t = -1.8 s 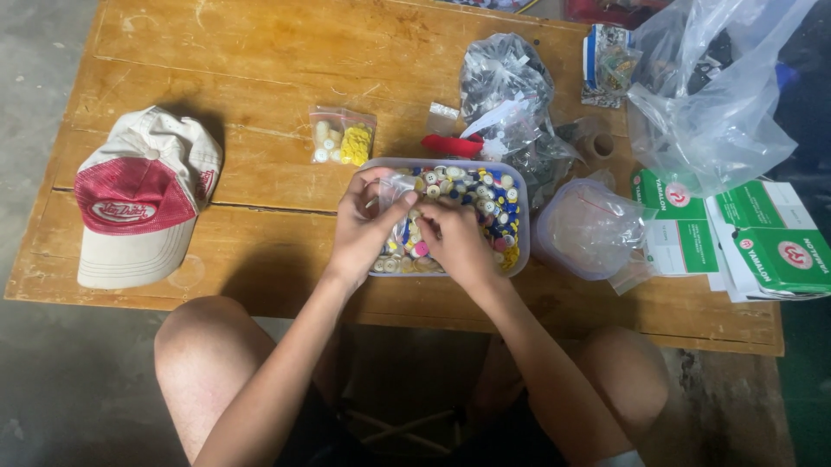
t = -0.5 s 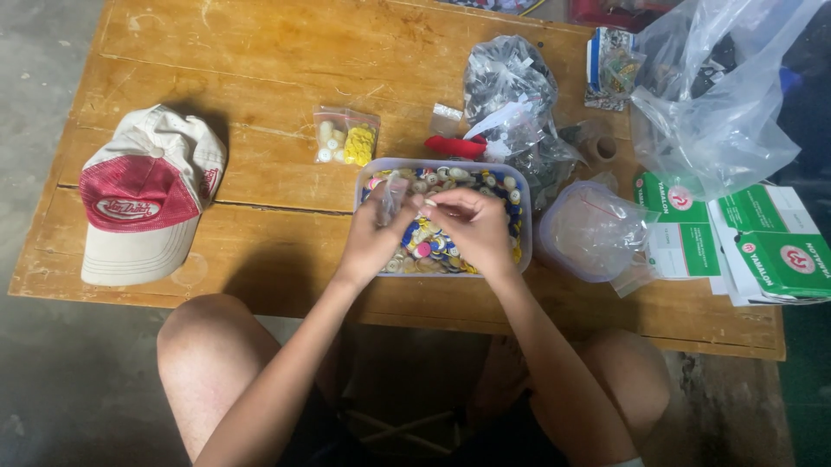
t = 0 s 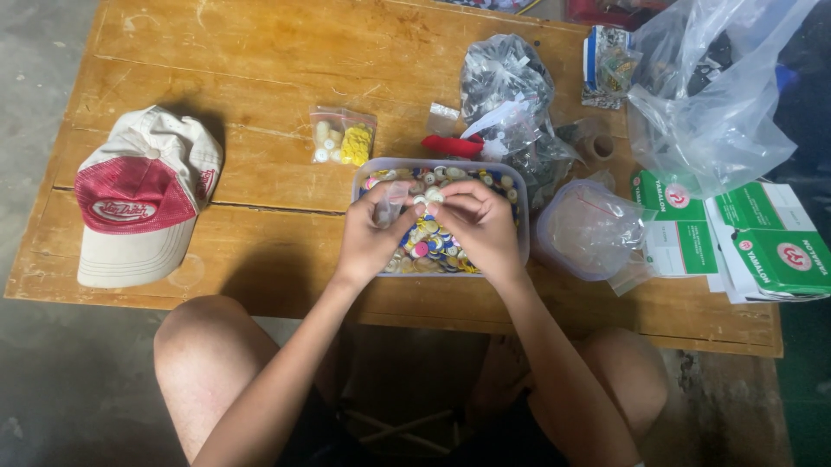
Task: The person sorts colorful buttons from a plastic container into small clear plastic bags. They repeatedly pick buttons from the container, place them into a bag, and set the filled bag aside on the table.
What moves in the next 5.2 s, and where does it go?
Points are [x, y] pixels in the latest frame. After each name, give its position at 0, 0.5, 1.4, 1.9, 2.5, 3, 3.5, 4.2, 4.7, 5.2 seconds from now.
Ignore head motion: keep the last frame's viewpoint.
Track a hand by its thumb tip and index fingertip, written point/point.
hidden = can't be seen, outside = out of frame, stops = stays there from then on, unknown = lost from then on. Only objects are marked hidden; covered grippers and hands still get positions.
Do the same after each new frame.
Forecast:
small clear bag of white buttons: [390, 204] [389, 207] [408, 209] [408, 215] [410, 216] [412, 223] [413, 231] [394, 185] [393, 185] [416, 215]
left hand: [428, 208]/[419, 182] [425, 204]/[417, 185] [431, 206]/[427, 179] [441, 224]/[432, 180] [438, 226]/[422, 188] [423, 206]/[441, 212] [419, 200]/[436, 209] [413, 194]/[404, 170] [395, 183]/[417, 198] [437, 214]/[439, 198]
right hand: [428, 209]/[436, 191] [434, 203]/[428, 181] [448, 197]/[441, 182] [442, 205]/[428, 198] [444, 205]/[429, 191] [439, 211]/[429, 203] [430, 217]/[420, 199] [457, 228]/[454, 225] [460, 241]/[458, 240] [448, 197]/[450, 188]

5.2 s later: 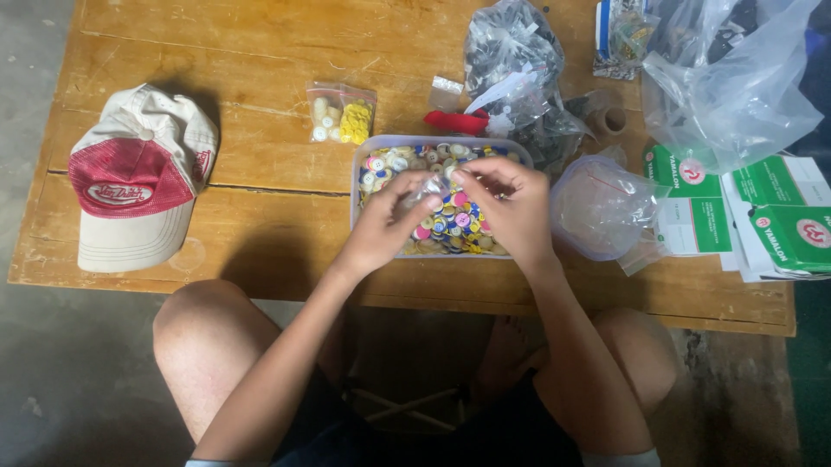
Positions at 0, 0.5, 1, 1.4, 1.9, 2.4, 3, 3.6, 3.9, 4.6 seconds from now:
small clear bag of white buttons: [418, 196] [423, 213] [445, 175] [443, 177] [449, 167] [442, 166] stops
left hand: [440, 194]/[442, 177] [423, 174]/[447, 207] [424, 189]/[426, 165] [425, 183]/[424, 176] [425, 188]/[414, 155] [414, 182]/[411, 162] [420, 185]/[408, 166] [423, 189]/[418, 170] stops
right hand: [451, 176]/[454, 166] [449, 180]/[443, 194] [484, 155]/[474, 155] [449, 182]/[444, 170] [458, 173]/[457, 148] [452, 178]/[462, 150] [449, 180]/[451, 149] [452, 180]/[456, 176] [459, 177]/[446, 175] [449, 190]/[439, 178]

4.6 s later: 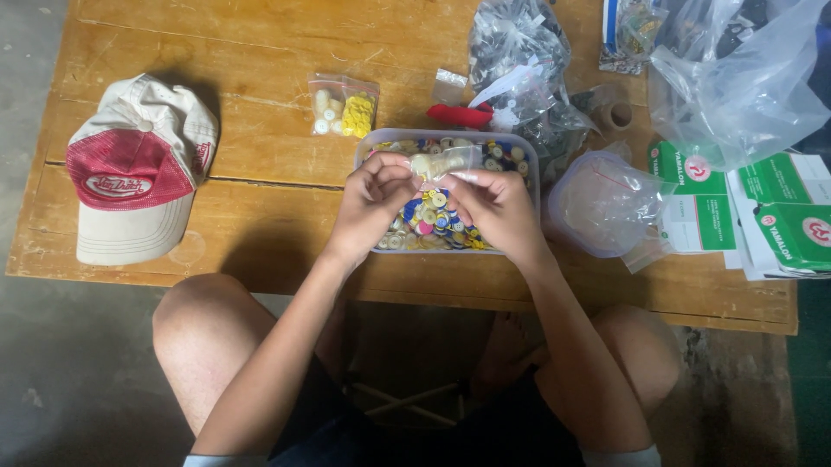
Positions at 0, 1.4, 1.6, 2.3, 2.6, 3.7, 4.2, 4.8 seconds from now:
small clear bag of white buttons: [443, 165] [443, 174] [443, 176] [442, 179] [434, 183] [429, 183] [416, 191] [419, 205]
left hand: [420, 183]/[415, 166] [433, 198]/[418, 173] [436, 201]/[432, 163] [430, 194]/[430, 174] [436, 199]/[435, 172] [430, 206]/[429, 184] [421, 213]/[418, 192] [422, 216]/[425, 196]
right hand: [450, 184]/[440, 172] [431, 193]/[431, 184] [431, 197]/[432, 190] [427, 204]/[432, 198] [434, 208]/[440, 201] [439, 206]/[435, 197] [450, 192]/[430, 188] [429, 207]/[430, 201]

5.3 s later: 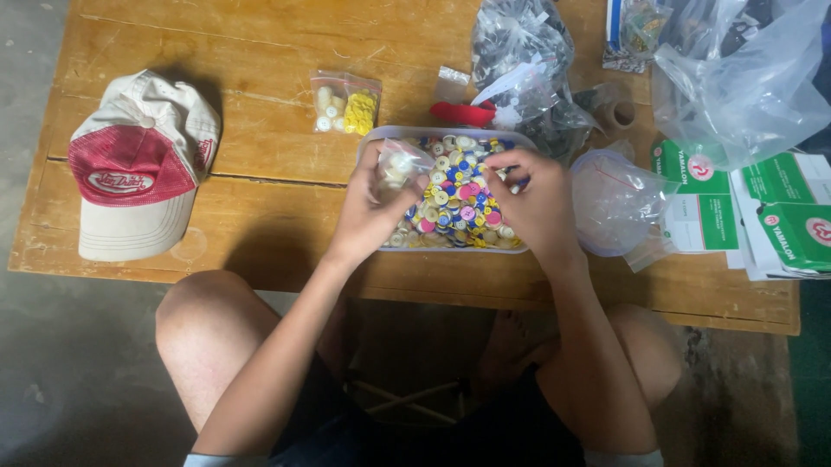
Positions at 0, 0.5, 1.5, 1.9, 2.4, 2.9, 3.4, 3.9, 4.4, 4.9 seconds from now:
small clear bag of white buttons: [400, 170] [380, 169] [403, 181] [414, 192] [400, 182] [397, 176] [394, 165] [398, 171] [404, 176] [400, 178]
white round button: hidden hidden hidden hidden hidden hidden hidden hidden [442, 188] [456, 179]
left hand: [424, 178]/[413, 150] [383, 150]/[403, 153] [416, 187]/[405, 176] [432, 183]/[434, 191] [419, 173]/[426, 183] [417, 167]/[422, 175] [407, 156]/[402, 145] [421, 164]/[402, 148] [428, 189]/[416, 157] [424, 185]/[411, 150]
right hand: [484, 174]/[485, 161] [444, 216]/[449, 191] [462, 192]/[480, 147] [433, 206]/[440, 178] [453, 188]/[443, 177] [471, 187]/[460, 175] [471, 176]/[454, 165] [438, 210]/[422, 188] [436, 197]/[430, 181] [448, 190]/[432, 162]

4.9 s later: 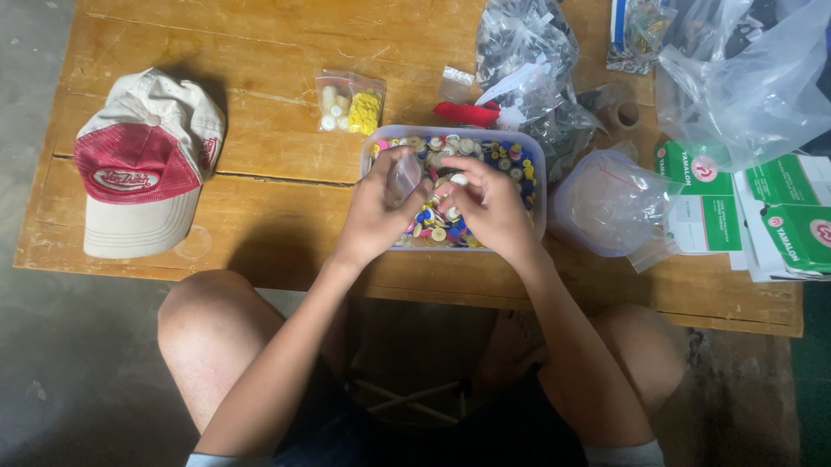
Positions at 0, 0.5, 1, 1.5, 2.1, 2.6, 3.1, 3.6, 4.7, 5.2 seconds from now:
small clear bag of white buttons: [403, 179] [414, 192] [410, 188] [406, 188] [405, 186] [412, 195] [427, 203] [405, 191] [414, 190] [410, 198]
white round button: [458, 180] [460, 178] [462, 176] [463, 173] [438, 182] [449, 179] [449, 189] hidden hidden hidden
pearly white round button: hidden hidden hidden hidden hidden hidden hidden hidden [456, 163] [466, 184]
left hand: [426, 186]/[414, 151] [411, 210]/[418, 171] [420, 204]/[424, 170] [439, 189]/[431, 171] [434, 184]/[428, 179] [450, 193]/[444, 177] [463, 203]/[446, 196] [438, 183]/[435, 176] [444, 180]/[435, 168] [453, 188]/[455, 177]
right hand: [450, 191]/[434, 162] [442, 194]/[430, 188] [435, 187]/[433, 188] [470, 181]/[446, 152] [440, 185]/[432, 170] [454, 188]/[455, 171] [453, 195]/[453, 184] [482, 177]/[473, 160] [466, 160]/[461, 150] [469, 193]/[469, 176]

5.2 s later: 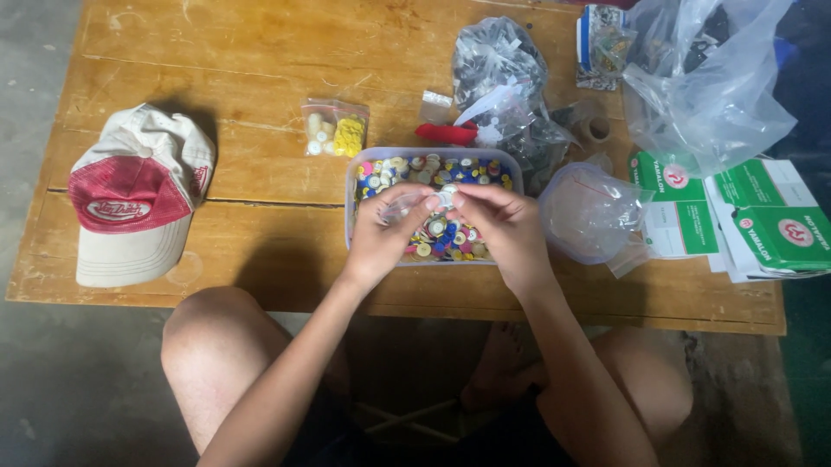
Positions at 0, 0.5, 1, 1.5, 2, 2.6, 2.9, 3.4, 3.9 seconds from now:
small clear bag of white buttons: [396, 210] [401, 202] [399, 208] [398, 210] [401, 210] [397, 211] [407, 216] [410, 224] [425, 215]
pearly white round button: [448, 195] [460, 189] [444, 196] [444, 196] [439, 196] [438, 199] [440, 199] [415, 227] hidden
left hand: [436, 199]/[437, 189] [430, 190]/[425, 169] [434, 201]/[434, 187] [436, 208]/[437, 192] [437, 207]/[438, 191] [442, 214]/[437, 192] [450, 223]/[442, 202] [443, 232]/[432, 223] [451, 232]/[448, 190]
right hand: [450, 203]/[450, 187] [464, 192]/[464, 176] [453, 198]/[449, 185] [450, 200]/[447, 185] [450, 202]/[444, 188] [444, 208]/[442, 192] [447, 207]/[442, 190] [435, 224]/[406, 208] [449, 211]/[444, 202]

